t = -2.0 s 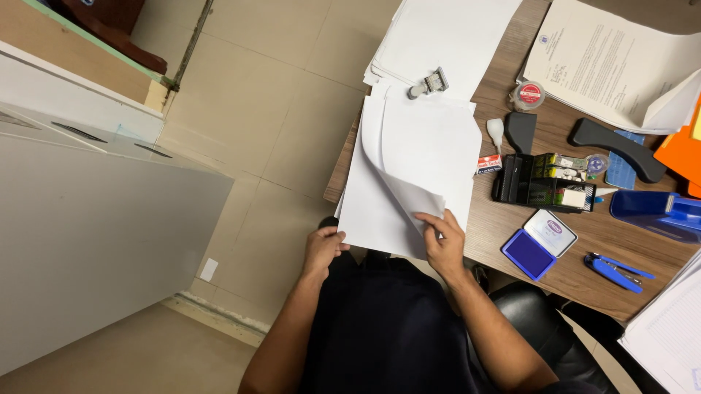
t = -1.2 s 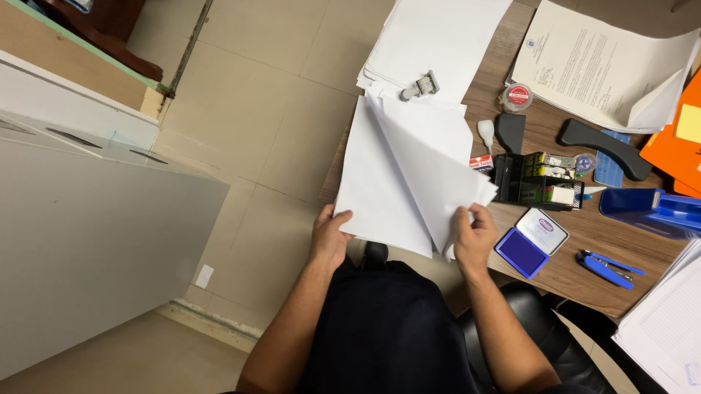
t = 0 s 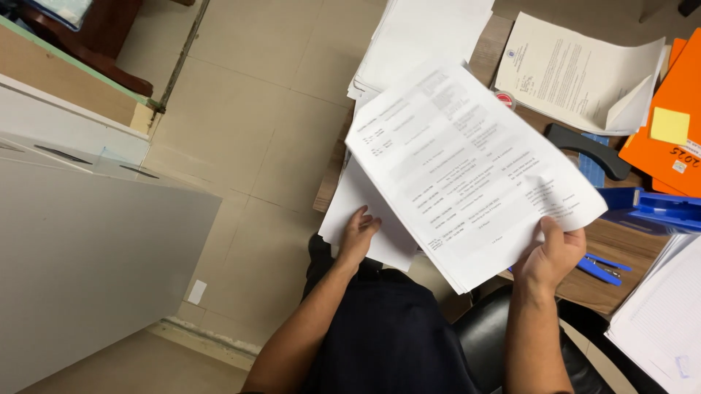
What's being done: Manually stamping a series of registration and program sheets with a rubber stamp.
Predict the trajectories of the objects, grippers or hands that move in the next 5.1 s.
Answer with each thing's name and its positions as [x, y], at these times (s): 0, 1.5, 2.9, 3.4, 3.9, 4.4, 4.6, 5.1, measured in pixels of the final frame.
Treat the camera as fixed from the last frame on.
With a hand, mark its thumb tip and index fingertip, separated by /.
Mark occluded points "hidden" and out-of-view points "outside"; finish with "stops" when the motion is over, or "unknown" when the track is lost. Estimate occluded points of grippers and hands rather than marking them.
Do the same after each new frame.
stapled white program sheets: [471, 177] [438, 202] [470, 197] [436, 198] [442, 206] [438, 204] [439, 206] [402, 197]
left hand: [379, 220]/[366, 206] [385, 224]/[374, 203] [302, 169]/[269, 146] [474, 259]/[461, 199] [294, 156]/[280, 142] [372, 184]/[366, 173] [361, 182]/[348, 172] [330, 162]/[326, 157]
right hand: [547, 217]/[552, 196] [491, 242]/[494, 230] [528, 238]/[531, 231] [481, 232]/[485, 222] [496, 229]/[502, 219] [499, 223]/[502, 215] [497, 226]/[502, 219] [481, 227]/[486, 218]

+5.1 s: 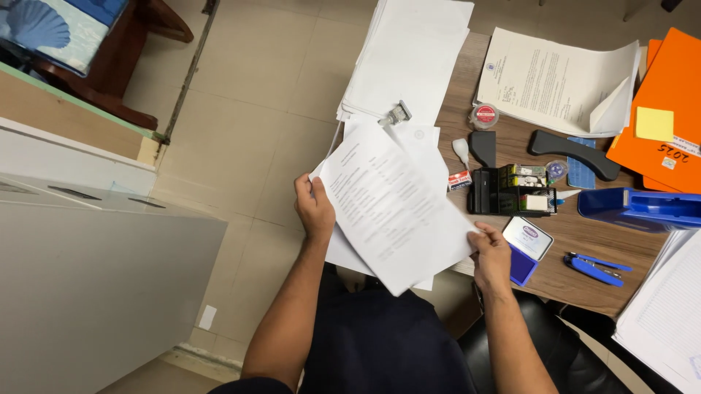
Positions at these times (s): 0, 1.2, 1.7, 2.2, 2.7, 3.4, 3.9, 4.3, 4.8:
metal rubber stamp: [396, 114] [396, 114] [396, 114] [396, 114] [396, 114] [386, 115] [390, 151] [430, 213] [542, 271]
stapled white program sheets: [392, 208] [375, 220] [341, 174] [368, 199] [387, 228] [392, 221] stops
left hand: [317, 179]/[314, 174] [289, 188]/[288, 179] [252, 153]/[248, 145] [300, 153]/[305, 149] [343, 207]/[343, 186] [381, 130]/[371, 114] [374, 155]/[382, 140] [422, 208]/[436, 195] [562, 267]/[543, 259]
right hand: [472, 233]/[477, 223] [428, 246]/[426, 236] [419, 216]/[409, 210] [378, 214]/[395, 183] [409, 232]/[414, 228] [399, 238]/[422, 223] [411, 235]/[427, 222] [454, 258]/[463, 243] [561, 309]/[562, 302]

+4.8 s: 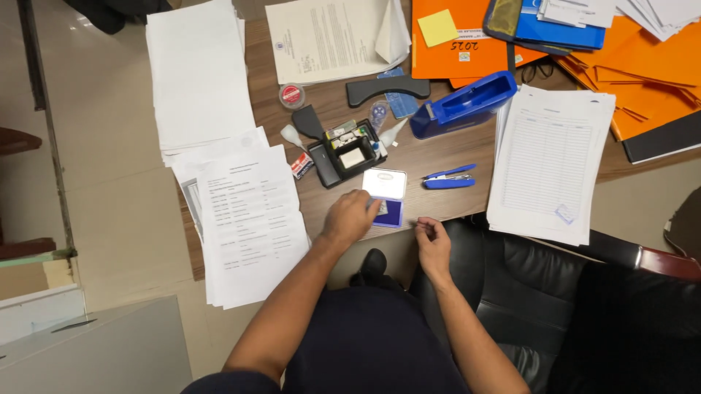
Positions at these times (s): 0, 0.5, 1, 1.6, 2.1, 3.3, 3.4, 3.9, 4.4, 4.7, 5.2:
metal rubber stamp: [378, 207] [387, 209] [388, 210] [285, 255] [279, 253] [270, 234] [269, 230] [244, 237] [208, 227] [220, 227] [248, 238]
stapled white program sheets: [254, 227] [254, 227] [254, 227] [254, 227] [254, 227] [254, 227] [254, 227] [254, 227] [260, 222] [254, 218] [232, 217]
left hand: [378, 199]/[367, 198] [405, 212]/[402, 210] [384, 207]/[378, 201] [281, 262]/[280, 263] [261, 249]/[259, 250] [240, 235]/[253, 239] [244, 232]/[254, 242] [240, 240]/[227, 238] [189, 247]/[185, 243] [191, 249]/[203, 240] [221, 259]/[219, 248]
right hand: [418, 227]/[419, 220] [433, 220]/[433, 215] [429, 214]/[431, 209] [299, 241]/[299, 222] [300, 243]/[297, 229] [308, 237]/[307, 238] [310, 235]/[309, 236] [282, 250]/[284, 246] [274, 292]/[261, 268] [266, 270]/[267, 265] [240, 265]/[252, 246]

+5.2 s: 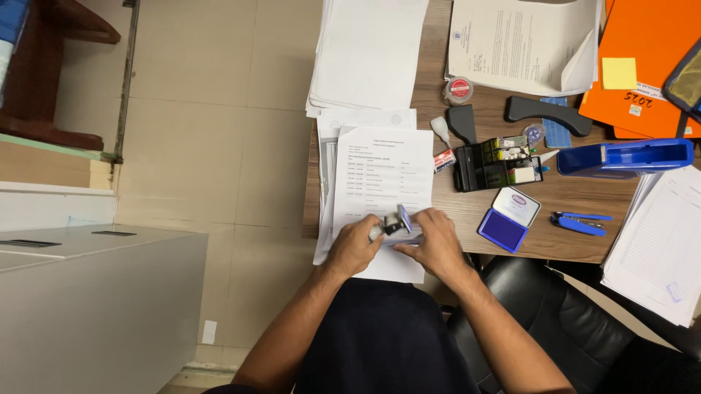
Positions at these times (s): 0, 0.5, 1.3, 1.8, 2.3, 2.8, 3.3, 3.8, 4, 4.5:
metal rubber stamp: [395, 223] [244, 157] [350, 192] [415, 231] [536, 249] [525, 235] [444, 252] [429, 255] [426, 246] [462, 209]
stapled white program sheets: [383, 197] [392, 206] [390, 219] [396, 213] stops
left hand: [386, 239]/[382, 227] [274, 165]/[263, 158] [340, 211]/[346, 209] [397, 240]/[408, 245] [546, 251]/[536, 240] [541, 242]/[539, 239] [452, 250]/[440, 248] [437, 255]/[428, 257] [435, 251]/[427, 253] [471, 225]/[460, 214]
right hand: [399, 250]/[416, 235] [412, 245]/[430, 221] [433, 235]/[436, 233] [433, 238]/[437, 231] [462, 270]/[461, 257] [481, 285]/[480, 274] [455, 260]/[447, 254] [442, 265]/[440, 267] stops

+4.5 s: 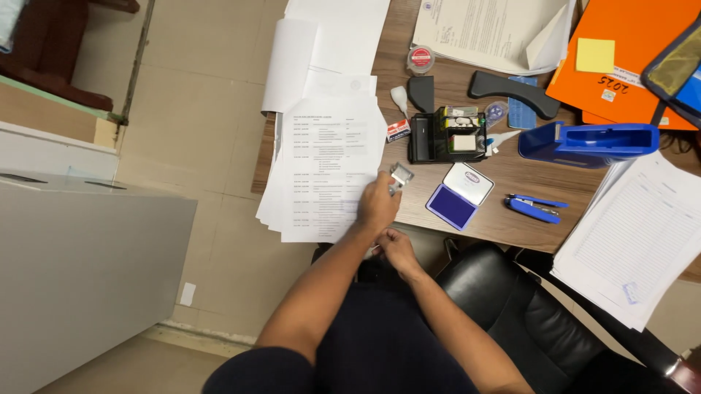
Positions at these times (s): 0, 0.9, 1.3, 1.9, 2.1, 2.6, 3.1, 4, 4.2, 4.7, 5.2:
stapled white program sheets: [332, 170] [336, 177] [333, 171] [326, 165] [326, 163] [345, 177] [360, 183] [365, 184] [365, 186] [287, 112] [316, 178]
left hand: [401, 193]/[391, 181] [365, 233]/[361, 210] [327, 182]/[331, 178] [100, 39]/[88, 28] [154, 69]/[145, 54] [326, 172]/[332, 164] [326, 171]/[317, 157] [289, 160]/[293, 131] [290, 151]/[288, 122] [224, 113]/[233, 82] [231, 115]/[258, 118]
right hand: [377, 236]/[373, 239] [367, 222]/[365, 220] [370, 220]/[373, 211] [375, 223]/[371, 218] [377, 222]/[373, 215] [381, 211]/[382, 207] [401, 197]/[396, 194] [416, 203]/[411, 196] [413, 205]/[408, 198] [351, 174]/[368, 146] [351, 166]/[349, 158]

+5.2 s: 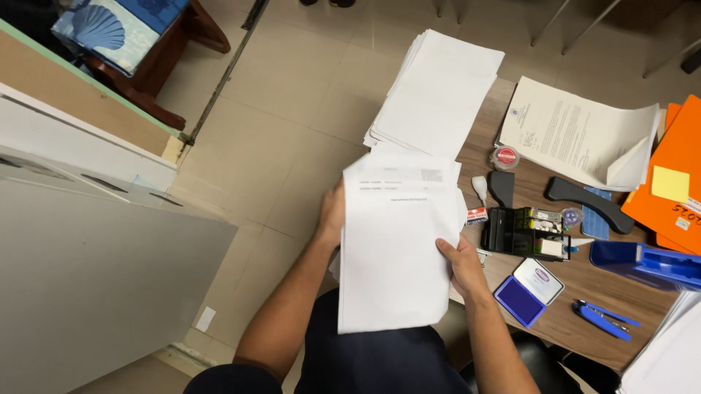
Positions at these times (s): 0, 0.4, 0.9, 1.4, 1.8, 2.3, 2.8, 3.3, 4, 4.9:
metal rubber stamp: [482, 257] [482, 257] [482, 257] [487, 263] [490, 276] [504, 294] [551, 309] [536, 302] [454, 221] [435, 210]
stapled white program sheets: [398, 243] [412, 253] [413, 239] stops
left hand: [346, 177]/[362, 181] [377, 235]/[369, 217] [395, 254]/[396, 231] [493, 293]/[497, 273] [489, 286]/[489, 279] [496, 285]/[508, 283] [556, 302]/[552, 298] [544, 312]/[544, 309] [458, 217]/[449, 215] [440, 207]/[441, 205]
right hand: [438, 241]/[433, 231] [448, 256]/[449, 243] [447, 275]/[449, 262] [517, 318]/[508, 325] [533, 320]/[524, 322] [532, 307]/[523, 309] [588, 327]/[579, 326] [589, 340]/[579, 339] [473, 280]/[483, 267] [449, 261]/[460, 258]

